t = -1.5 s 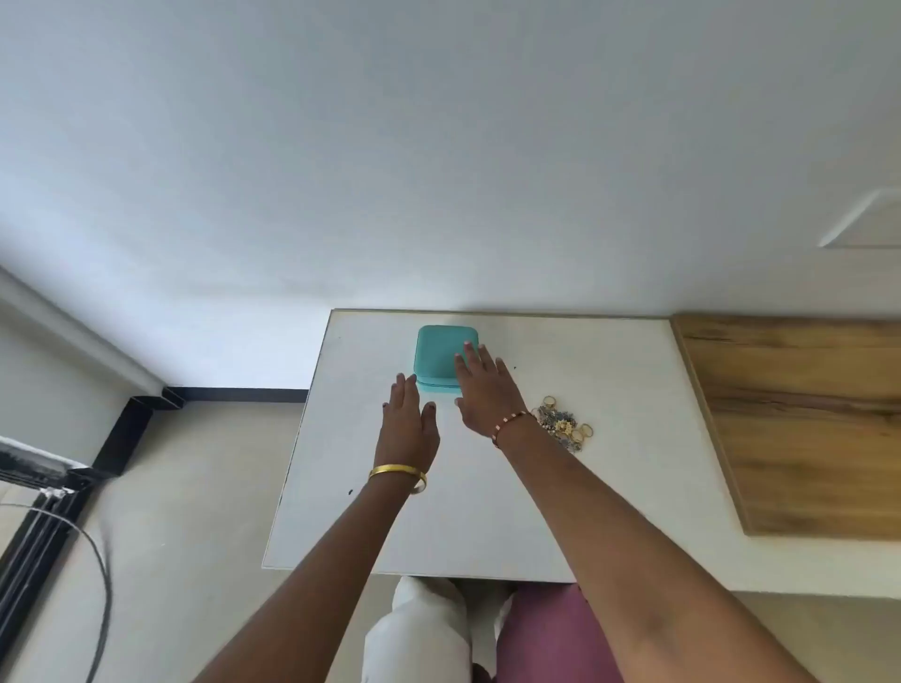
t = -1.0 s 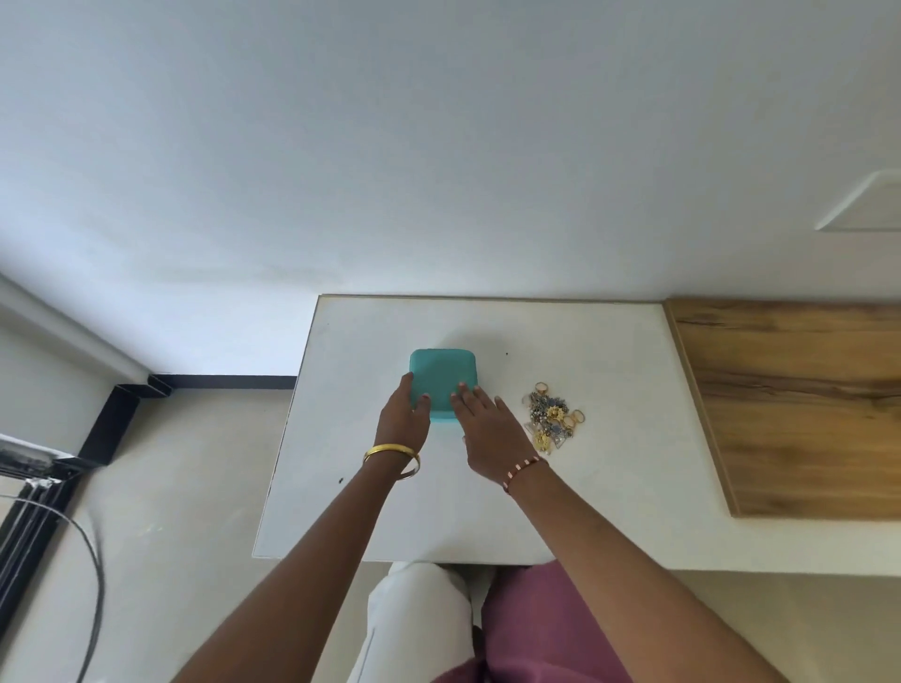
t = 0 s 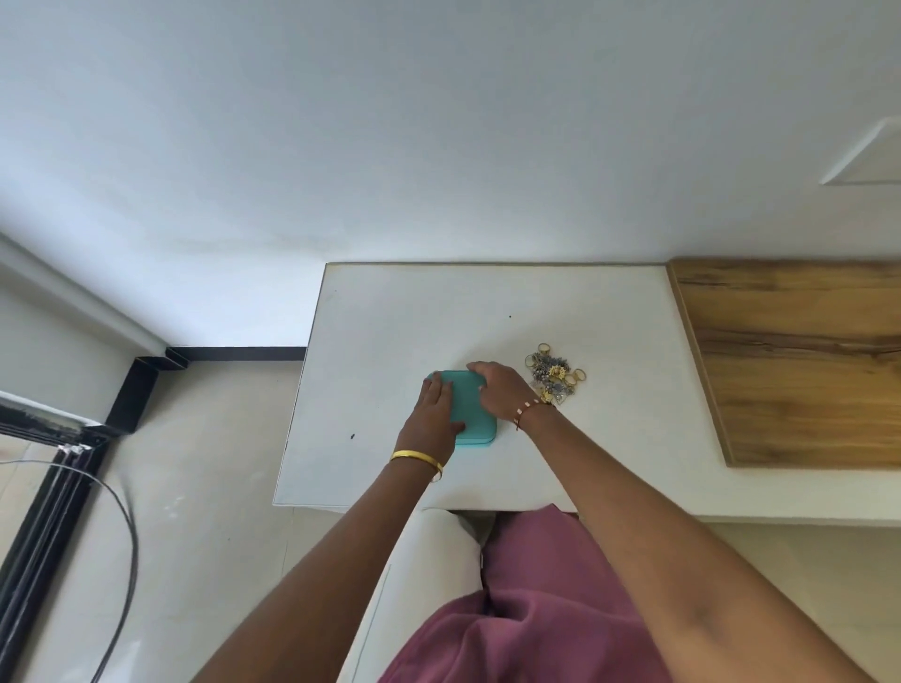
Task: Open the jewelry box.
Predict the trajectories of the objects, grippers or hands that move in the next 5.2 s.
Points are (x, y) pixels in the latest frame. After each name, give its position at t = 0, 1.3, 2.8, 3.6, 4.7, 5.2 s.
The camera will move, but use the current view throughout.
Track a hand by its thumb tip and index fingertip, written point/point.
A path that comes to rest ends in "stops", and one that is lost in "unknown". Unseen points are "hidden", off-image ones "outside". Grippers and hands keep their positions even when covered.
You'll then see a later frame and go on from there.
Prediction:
left hand: (457, 416)/(442, 370) (460, 432)/(445, 377) (459, 431)/(444, 376) (460, 430)/(446, 376) (450, 430)/(444, 380) (440, 474)/(440, 461)
right hand: (487, 388)/(472, 365) (511, 388)/(503, 396) (497, 380)/(487, 384) (498, 392)/(485, 378) (486, 464)/(484, 470) (490, 421)/(472, 402)

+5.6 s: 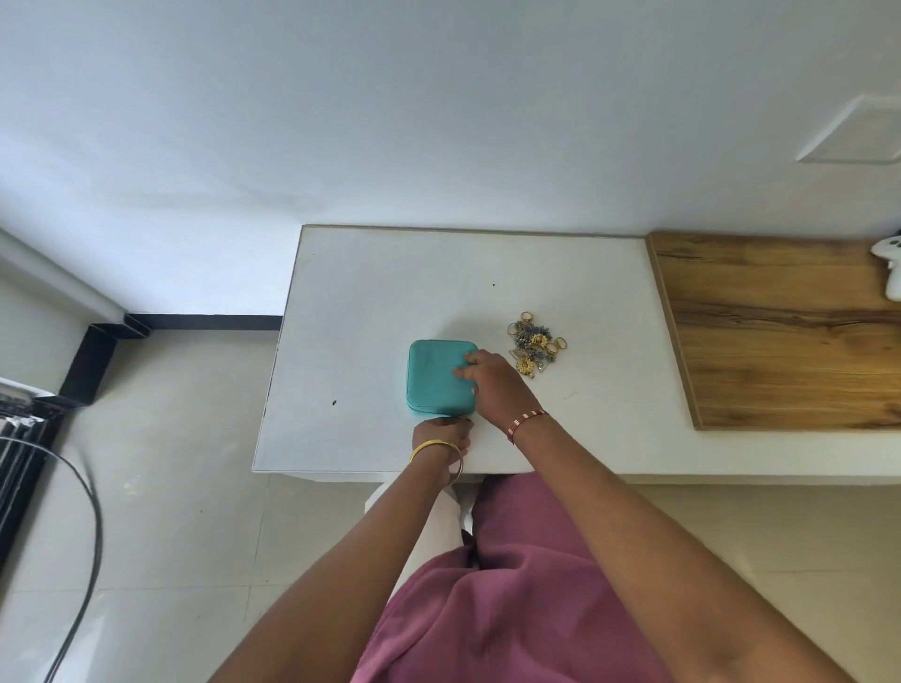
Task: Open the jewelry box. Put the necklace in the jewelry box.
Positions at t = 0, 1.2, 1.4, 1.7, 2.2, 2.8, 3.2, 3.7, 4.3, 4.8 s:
teal jewelry box: (442, 376) (440, 377) (441, 377) (441, 377) (443, 380) (442, 373) (441, 370) (444, 351) stops
left hand: (472, 428)/(470, 430) (390, 350)/(392, 348) (397, 342)/(404, 339) (393, 363)/(400, 344) (400, 422)/(409, 393) (409, 417)/(408, 396) (417, 406)/(410, 392) stops
right hand: (478, 381)/(458, 361) (479, 386)/(452, 359) (483, 387)/(451, 359) (468, 395)/(453, 362) (466, 434)/(458, 377) (457, 398)/(461, 369) (452, 368)/(454, 342) (465, 286)/(483, 291) (462, 306)/(466, 314) (454, 295)/(480, 314)

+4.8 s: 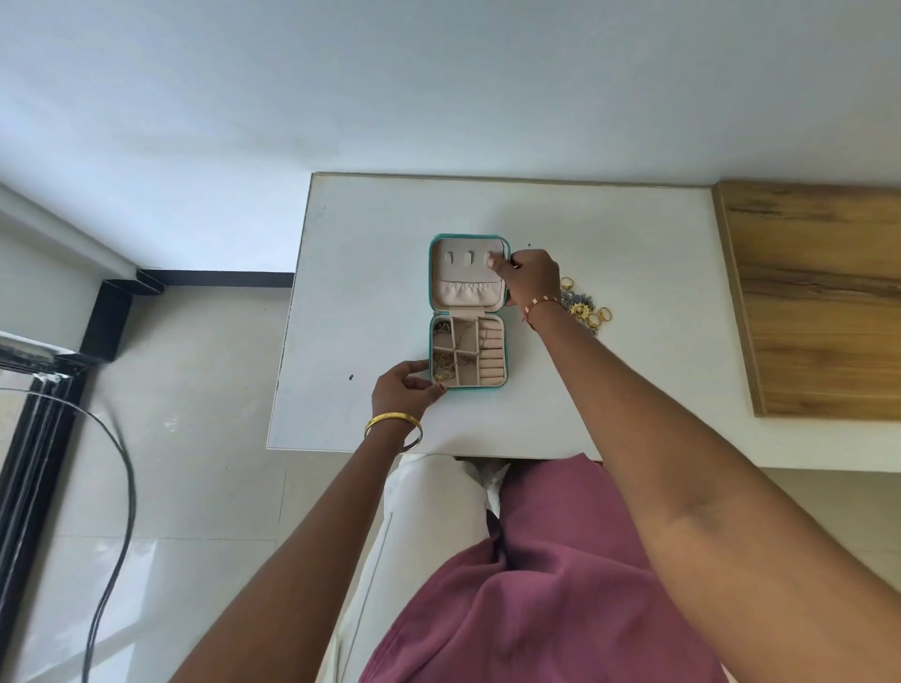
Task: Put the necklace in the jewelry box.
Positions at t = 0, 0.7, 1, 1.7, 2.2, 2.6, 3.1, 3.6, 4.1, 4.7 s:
thin dark chain necklace with pendant: hidden hidden hidden hidden (484, 325) (472, 311) (511, 316) (532, 351) (530, 371) (525, 356)
left hand: (443, 387)/(430, 366) (429, 382)/(417, 363) (435, 388)/(432, 355) (438, 404)/(430, 354) (448, 385)/(437, 337) (463, 330)/(476, 327) (443, 352)/(460, 353) (431, 379)/(455, 374) (425, 388)/(447, 384) (424, 368)/(413, 426)
right hand: (485, 259)/(514, 282) (511, 318)/(518, 312) (480, 352)/(474, 344) (501, 348)/(486, 342) (492, 310)/(483, 311) (484, 279)/(473, 289) (591, 233)/(593, 244) (625, 278)/(615, 287) (598, 315)/(602, 350) (634, 278)/(602, 272)

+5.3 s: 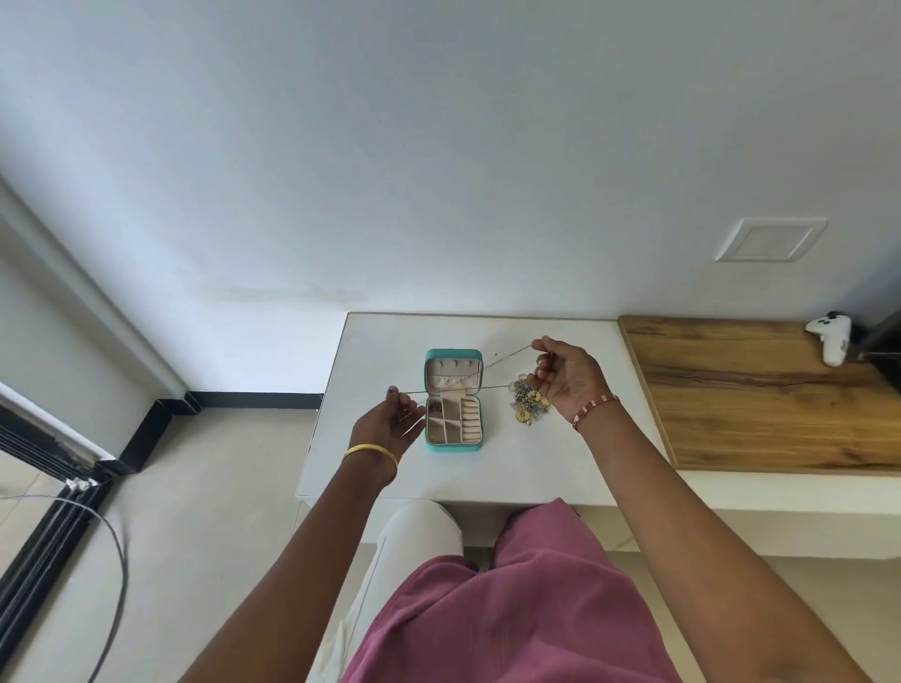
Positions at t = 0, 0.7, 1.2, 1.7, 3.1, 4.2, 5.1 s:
thin dark chain necklace with pendant: (481, 379) (462, 394) (451, 427) (473, 405) (458, 417) (548, 422) (537, 436)
left hand: (397, 389)/(410, 402) (442, 388)/(466, 392) (435, 379)/(457, 381) (387, 380)/(396, 377) (434, 426)/(443, 425) (489, 454)/(498, 448) (475, 462)/(474, 462)
right hand: (540, 342)/(532, 348) (476, 372)/(468, 374) (457, 395)/(446, 414) (521, 393)/(530, 409) (467, 407)/(459, 404) (591, 405)/(587, 399) (587, 418)/(583, 412)

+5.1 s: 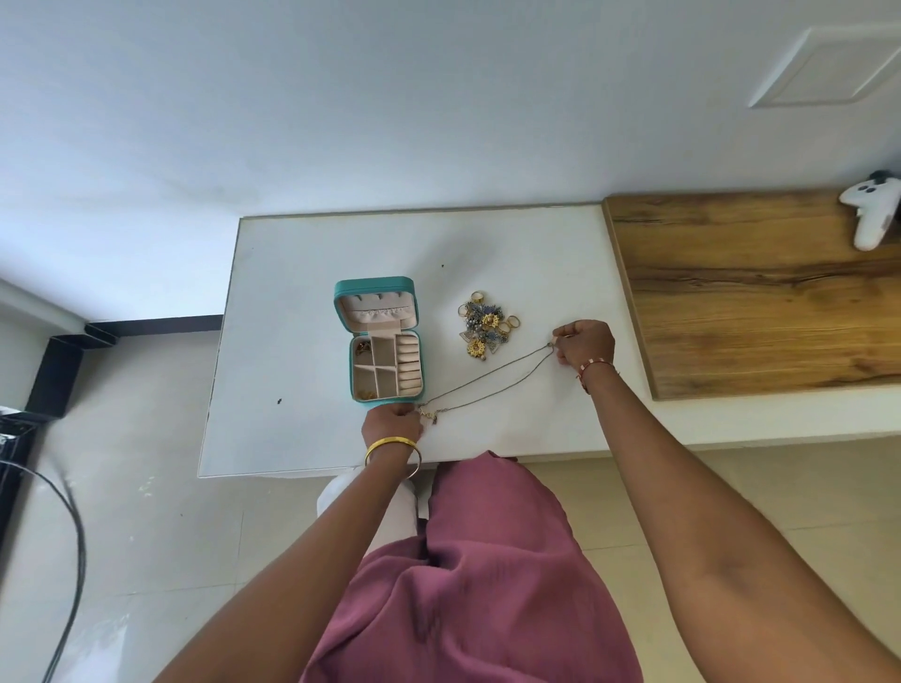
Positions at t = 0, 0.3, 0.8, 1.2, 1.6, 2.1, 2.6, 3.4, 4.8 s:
thin gold chain necklace: (365, 389) (365, 389) hidden hidden hidden (352, 357) (398, 393) (424, 407) (442, 386)
left hand: (417, 416)/(418, 411) (378, 416)/(386, 406) (328, 386)/(338, 373) (339, 392)/(348, 379) (331, 395)/(343, 382) (339, 374)/(352, 352) (375, 391)/(388, 392) (373, 379)/(394, 385) (356, 402)/(370, 394)
right hand: (556, 345)/(551, 340) (496, 353)/(487, 350) (373, 382)/(372, 380) (363, 366)/(364, 362) (364, 372)/(363, 367) (358, 353)/(353, 357) (414, 362)/(409, 374) (452, 369)/(448, 382) (533, 327)/(526, 342)

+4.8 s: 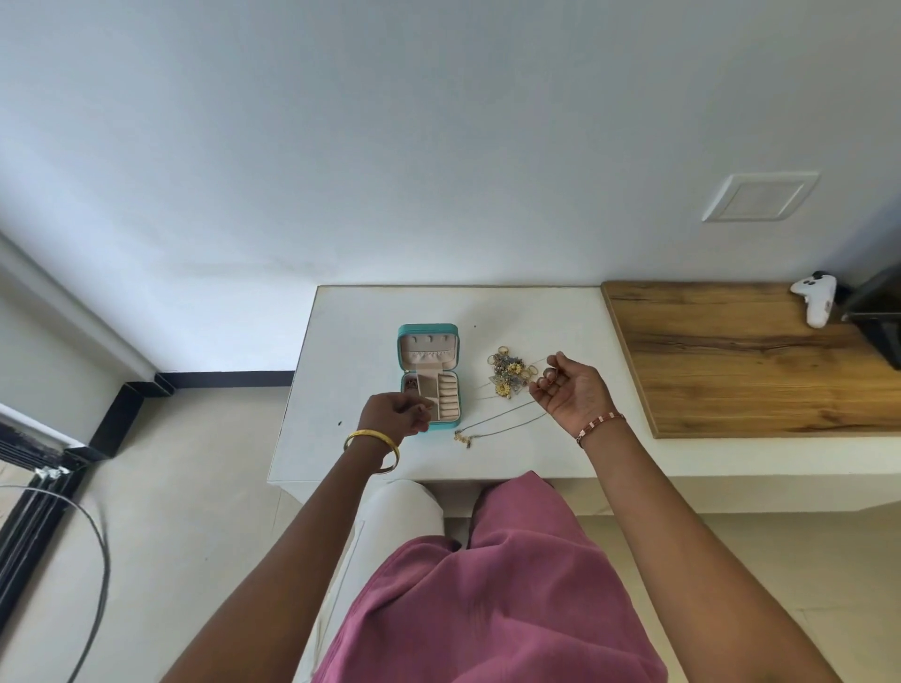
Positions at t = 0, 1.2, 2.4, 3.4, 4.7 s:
thin gold chain necklace: (486, 393) (511, 413) (501, 409) stops
thin metal chain necklace: (411, 382) (411, 382) hidden hidden (476, 411)
left hand: (415, 409)/(425, 406) (459, 447)/(460, 443) (399, 406)/(400, 399) (398, 417)/(404, 408) (467, 400)/(474, 407)
right hand: (552, 355)/(548, 362) (555, 405)/(557, 401) (412, 387)/(416, 382) (414, 372)/(414, 378) (488, 407)/(481, 401)

